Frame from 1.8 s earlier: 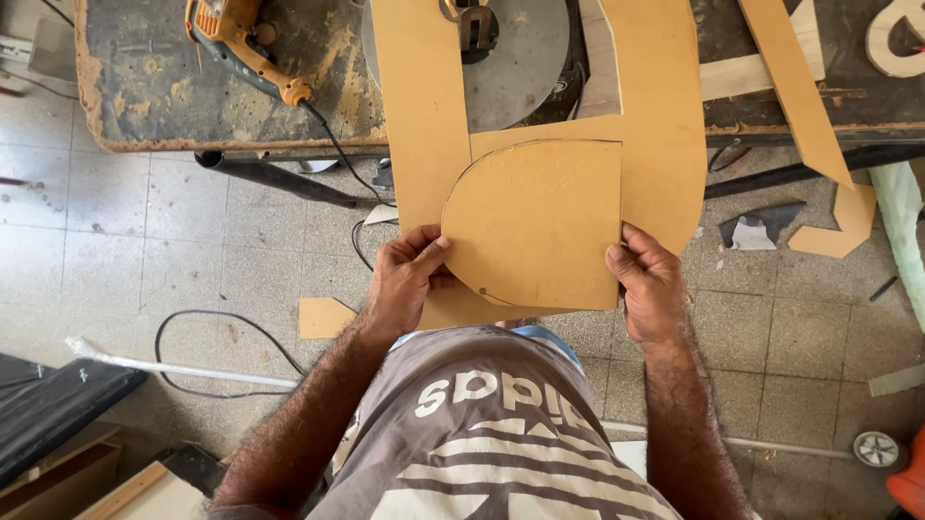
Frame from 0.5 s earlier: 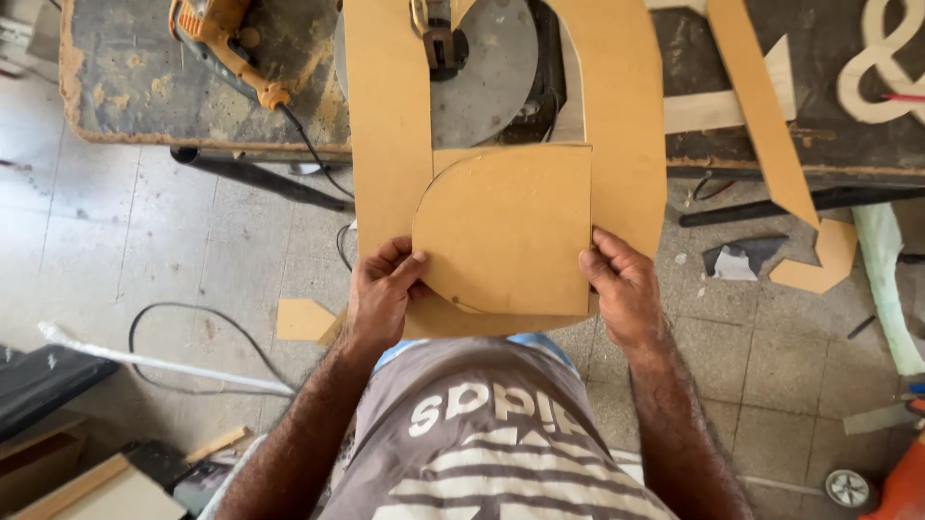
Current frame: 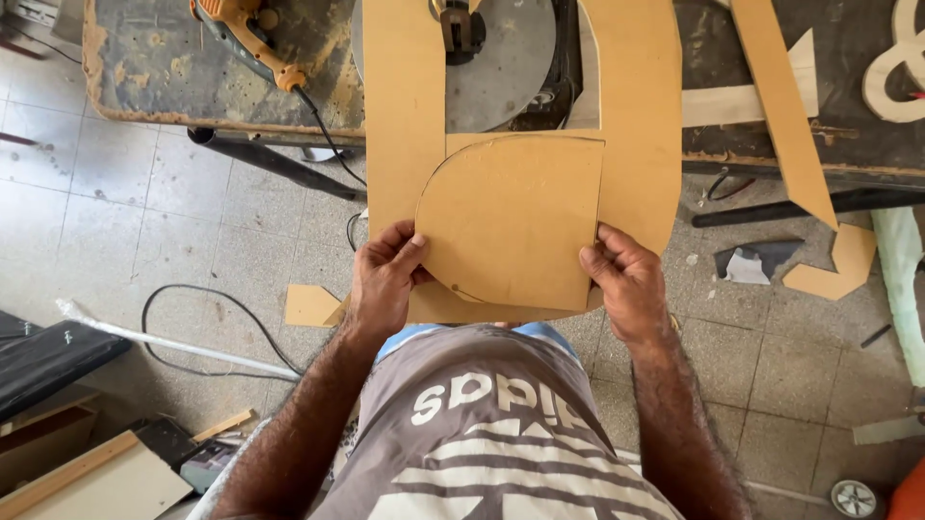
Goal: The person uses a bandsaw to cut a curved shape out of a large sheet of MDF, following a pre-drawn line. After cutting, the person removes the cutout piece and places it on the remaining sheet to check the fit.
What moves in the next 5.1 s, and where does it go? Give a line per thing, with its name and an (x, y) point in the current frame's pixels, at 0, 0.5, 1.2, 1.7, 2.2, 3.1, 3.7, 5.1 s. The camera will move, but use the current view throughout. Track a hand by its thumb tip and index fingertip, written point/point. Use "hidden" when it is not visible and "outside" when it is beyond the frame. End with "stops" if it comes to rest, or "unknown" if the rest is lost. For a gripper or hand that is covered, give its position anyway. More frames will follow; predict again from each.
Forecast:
D-shaped MDF cutout piece: (513, 222) (508, 231) (546, 206) (520, 206) (522, 206) (521, 202) (520, 195) (521, 194)
left hand: (424, 234)/(433, 226) (428, 158)/(440, 159) (398, 192)/(388, 173) (426, 220)/(413, 191) (456, 248)/(449, 183) (455, 240)/(451, 181) (450, 230)/(449, 178) (451, 228)/(449, 178)
right hand: (584, 247)/(581, 220) (585, 229)/(592, 227) (528, 275)/(541, 257) (541, 301)/(545, 305) (541, 282)/(598, 208) (554, 274)/(594, 210) (554, 262)/(591, 203) (556, 259)/(591, 203)

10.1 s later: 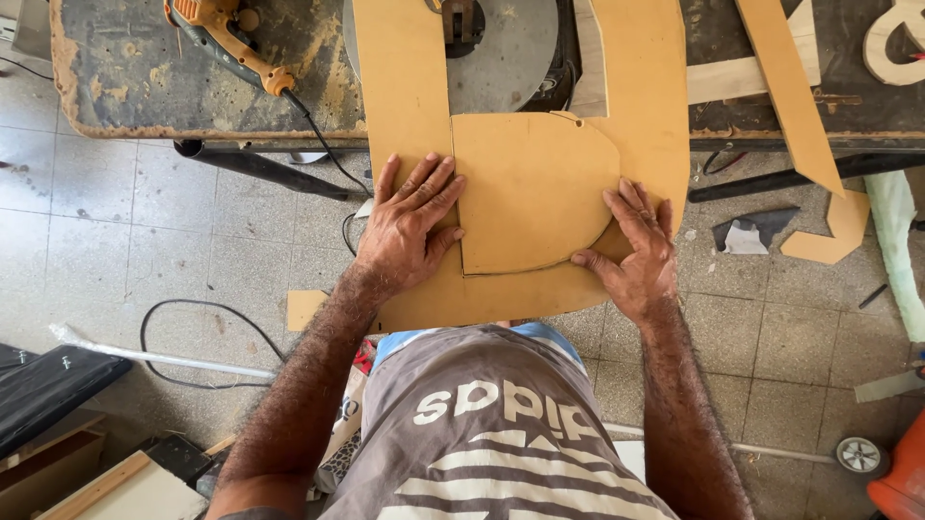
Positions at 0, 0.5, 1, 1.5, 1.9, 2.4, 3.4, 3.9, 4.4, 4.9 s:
left hand: (465, 231)/(466, 180) (465, 231)/(465, 178) (451, 209)/(416, 137) (494, 242)/(497, 233) (429, 230)/(441, 179) (463, 217)/(463, 168) (469, 239)/(462, 186) stops
right hand: (568, 257)/(606, 193) (569, 256)/(607, 192) (620, 222)/(642, 183) (624, 220)/(643, 193) (611, 229)/(621, 202) (600, 233)/(628, 188) (607, 234)/(619, 199) stops

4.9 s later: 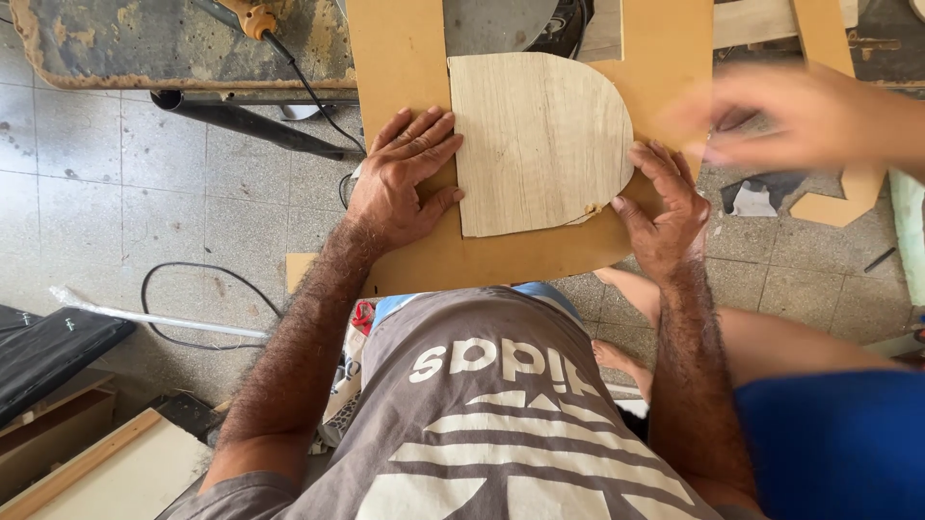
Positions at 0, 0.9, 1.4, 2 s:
D-shaped MDF cutout piece: (538, 143) (542, 136) (540, 121) (534, 152)
left hand: (466, 193)/(463, 137) (464, 188)/(473, 136) (467, 161)/(473, 150) (468, 196)/(470, 166)
right hand: (612, 192)/(633, 151) (617, 200)/(635, 158) (612, 161)/(637, 113) outside

